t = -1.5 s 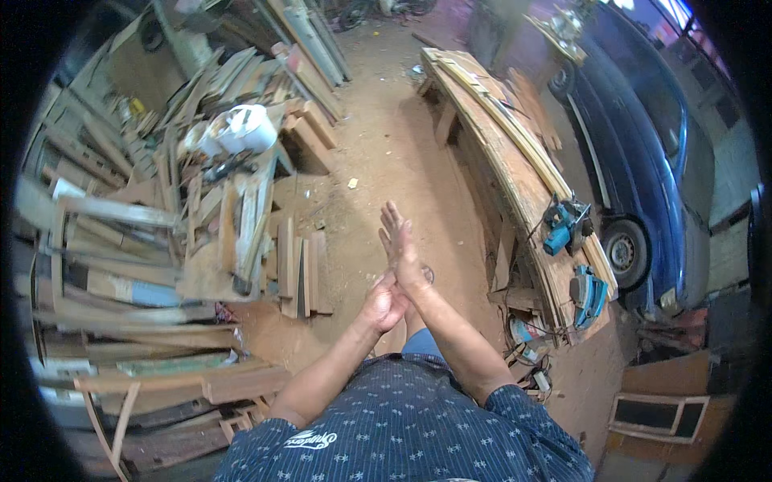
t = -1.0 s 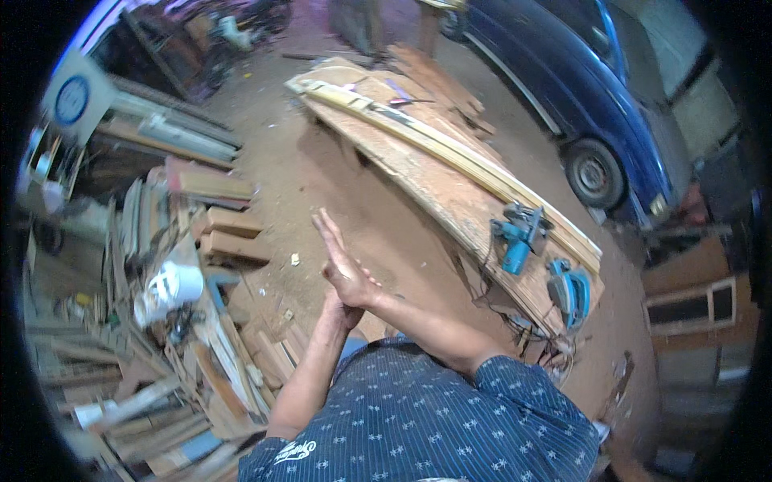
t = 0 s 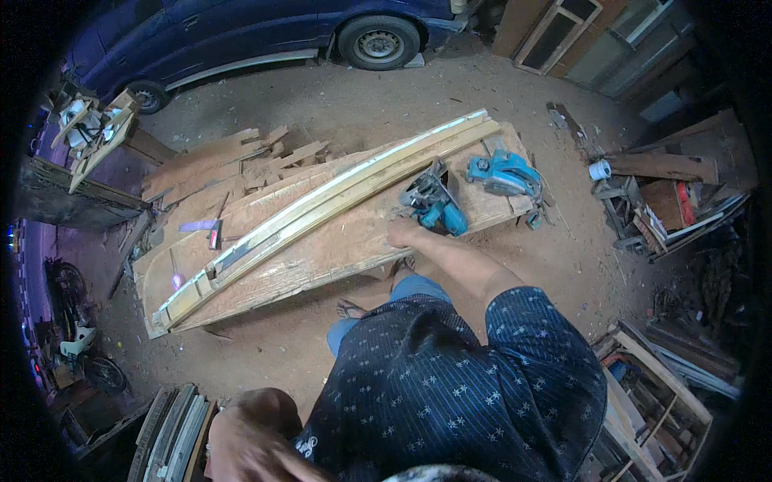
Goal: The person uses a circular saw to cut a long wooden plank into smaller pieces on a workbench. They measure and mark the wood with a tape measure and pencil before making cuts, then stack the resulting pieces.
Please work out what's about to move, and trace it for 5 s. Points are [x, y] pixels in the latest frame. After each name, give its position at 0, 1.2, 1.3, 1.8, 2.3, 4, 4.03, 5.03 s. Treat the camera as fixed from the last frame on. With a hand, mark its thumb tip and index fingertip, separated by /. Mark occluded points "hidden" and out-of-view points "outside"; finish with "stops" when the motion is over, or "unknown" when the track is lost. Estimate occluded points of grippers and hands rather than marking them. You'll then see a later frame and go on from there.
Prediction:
teal circular saw: [433, 201] [506, 253] [510, 262] [528, 320] [564, 308] [609, 186] [608, 184] [599, 169]
long wooden plank: [323, 202] [323, 202] [323, 202] [399, 164] [451, 172] [495, 171] [498, 171] [495, 177]
left hand: outside [478, 119]/[474, 88] [437, 157]/[417, 121] [402, 188]/[396, 143] [447, 178]/[450, 169] [535, 163]/[514, 142] [540, 160]/[518, 141] [547, 144]/[529, 147]
right hand: [390, 239]/[393, 232] [505, 248]/[506, 255] [509, 265]/[510, 269] [539, 326]/[534, 331] [575, 309]/[570, 312] [614, 202]/[614, 197] [613, 202]/[613, 196] [605, 183]/[606, 179]

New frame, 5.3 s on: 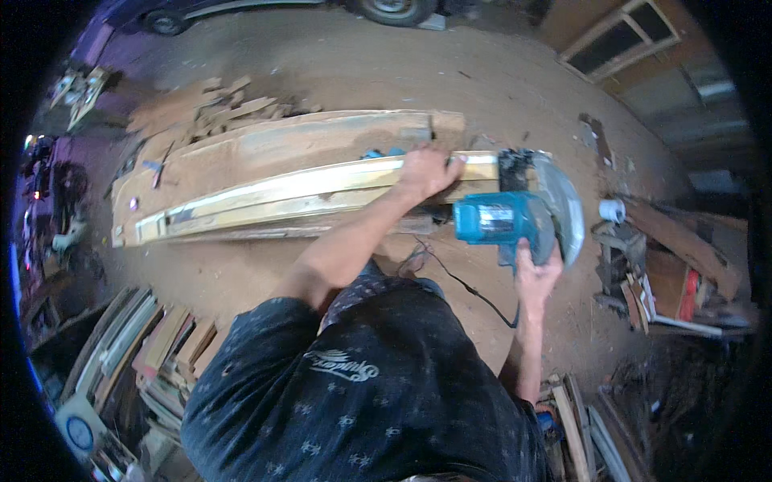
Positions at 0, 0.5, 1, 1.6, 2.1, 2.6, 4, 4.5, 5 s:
teal circular saw: [523, 213] [526, 193] [523, 182] [525, 225] [554, 268] [317, 158] [223, 190] [231, 192] [234, 190]
long wooden plank: [340, 190] [347, 183] [339, 183] [363, 178] [336, 194] [260, 207] stops
left hand: [460, 158]/[440, 154] [450, 156]/[437, 154] [428, 173]/[430, 160] [440, 154]/[431, 154] [397, 184]/[394, 171] [268, 241]/[268, 240] [239, 205]/[241, 203] [238, 206]/[239, 203] [246, 203]/[245, 201]
right hand: [521, 241]/[530, 231] [516, 217]/[529, 205] [503, 194]/[514, 186] [500, 251]/[517, 234] [551, 309]/[560, 295] [333, 192]/[335, 161] [282, 162]/[288, 159] [274, 177]/[287, 159] [265, 161]/[293, 173]

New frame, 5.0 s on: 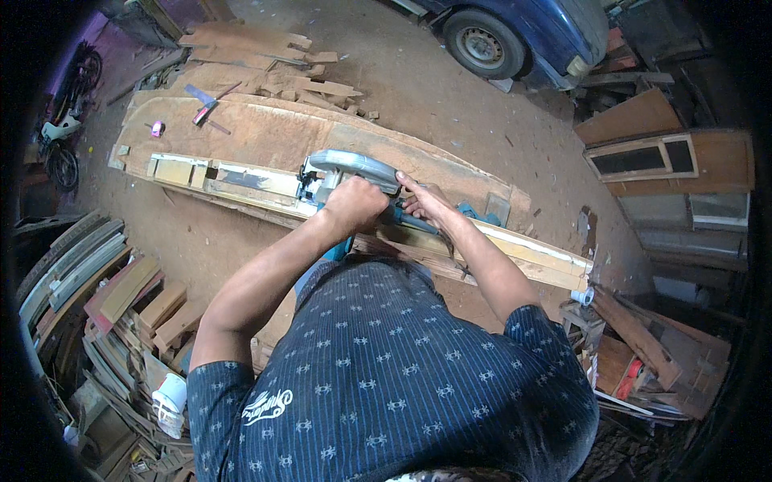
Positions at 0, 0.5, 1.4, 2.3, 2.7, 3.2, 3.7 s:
teal circular saw: [347, 184] [348, 185] [348, 187] [343, 193] [459, 224] [567, 342] [569, 342]
long wooden plank: [368, 214] [368, 214] [368, 214] [368, 214] [368, 214] [464, 232] [487, 238]
left hand: [370, 210]/[367, 206] [373, 213]/[369, 212] [375, 213]/[373, 209] [297, 213]/[292, 193] [320, 168]/[317, 154] [520, 244]/[519, 227] [569, 244]/[552, 242]
right hand: [399, 174]/[403, 193] [398, 177]/[401, 197] [411, 193]/[417, 184] [340, 228]/[342, 206] [445, 263]/[452, 237] [556, 355]/[556, 351] [562, 355]/[558, 349]

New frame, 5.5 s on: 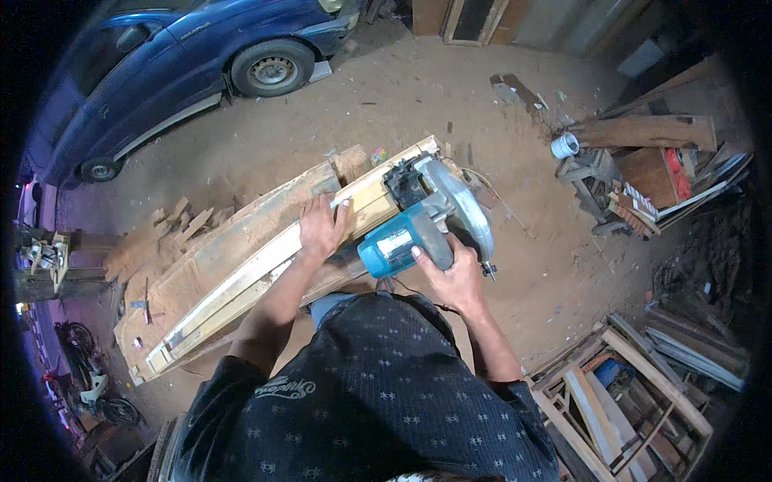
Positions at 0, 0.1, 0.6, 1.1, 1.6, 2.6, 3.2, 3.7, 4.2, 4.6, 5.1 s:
teal circular saw: [428, 217] [427, 216] [417, 207] [415, 194] [419, 189] [500, 297] [483, 312] [484, 306] [484, 317] [464, 344] [464, 359]
long wooden plank: [289, 251] [291, 252] [290, 255] [276, 259] [276, 255] [310, 235] [317, 230] [289, 250] [284, 268] [299, 286] [307, 276]
left hand: [346, 204]/[329, 199] [346, 204]/[329, 200] [347, 205]/[333, 202] [337, 202]/[329, 198] [343, 216]/[331, 198] [352, 182]/[345, 189] [389, 141]/[371, 155] [308, 284]/[282, 232] [266, 298]/[270, 257] [275, 251]/[271, 240] [295, 271]/[282, 270]
right hand: [416, 253]/[431, 243] [416, 252]/[431, 239] [414, 237]/[429, 224] [393, 219]/[411, 204] [381, 206]/[400, 203] [493, 312]/[496, 311] [484, 317]/[481, 320] [487, 310]/[485, 310] [499, 319]/[492, 325] [480, 347]/[474, 349] [478, 366]/[471, 369]

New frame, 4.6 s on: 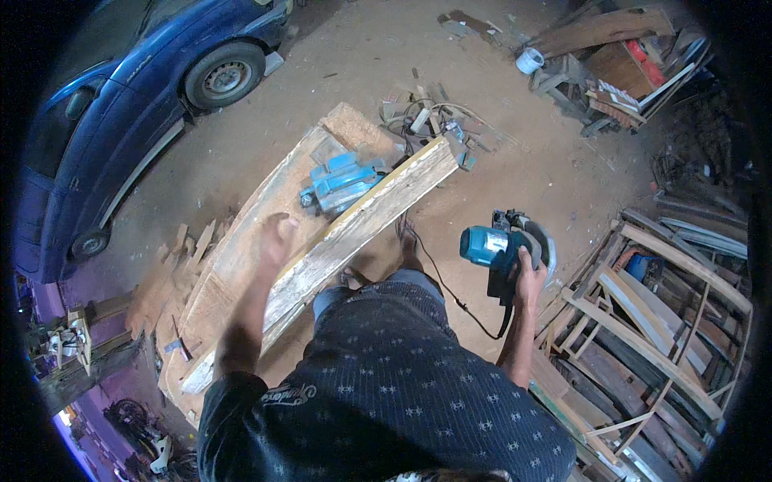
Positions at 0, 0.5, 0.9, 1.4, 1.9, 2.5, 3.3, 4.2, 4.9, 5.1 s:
teal circular saw: [509, 248] [515, 261] [504, 248] [471, 181] [443, 160] [422, 139] [404, 121] [488, 137] [515, 230] [510, 224]
long wooden plank: [326, 255] [331, 244] [323, 220] [312, 208] [312, 208] [311, 213] [301, 232] [284, 224] [254, 250] [261, 247]
left hand: [294, 223]/[285, 215] [319, 238]/[305, 245] [298, 205]/[291, 216] [286, 199]/[280, 208] [321, 151]/[313, 163] [324, 147]/[322, 167] [323, 150]/[321, 171] [303, 159]/[304, 186] [280, 179]/[274, 200] [288, 176]/[281, 194]
right hand: [525, 246]/[520, 251] [531, 263]/[525, 269] [512, 250]/[510, 251] [478, 217]/[485, 206] [447, 194]/[458, 185] [422, 171]/[436, 164] [391, 143]/[407, 133] [491, 167]/[497, 160] [525, 228]/[525, 233] [518, 225]/[517, 230]

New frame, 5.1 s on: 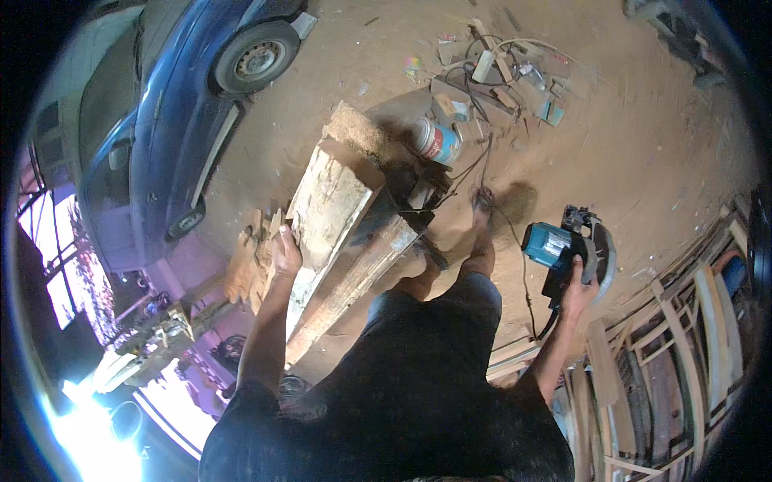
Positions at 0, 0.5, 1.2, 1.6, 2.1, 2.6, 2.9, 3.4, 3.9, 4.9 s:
teal circular saw: [571, 251] [559, 258] [502, 324] [488, 356] [476, 356] [507, 342] [523, 318] [491, 267] [245, 251] [291, 267]
long wooden plank: [316, 241] [375, 251] [359, 280] [363, 283] [371, 285] [355, 284] [355, 284] [355, 284] [355, 284] [333, 289]
blue electric planer: hidden [342, 216] [342, 216] [342, 216] [342, 216] [342, 216] [344, 212] [314, 217] [302, 256] [302, 256]
left hand: [285, 229]/[291, 236] [352, 261]/[342, 255] [331, 308]/[317, 301] [341, 306]/[329, 301] [356, 307]/[342, 289] [342, 277]/[318, 254] [347, 220]/[342, 198] [327, 229]/[309, 215] [355, 319]/[365, 322] [350, 353]/[359, 349]
right hand: [578, 258]/[581, 257] [571, 255]/[582, 241] [524, 325]/[538, 315] [512, 365]/[527, 354] [502, 374]/[513, 363] [531, 344]/[542, 336] [543, 322]/[555, 308] [502, 260]/[513, 240] [264, 271]/[247, 255] [343, 307]/[315, 291]

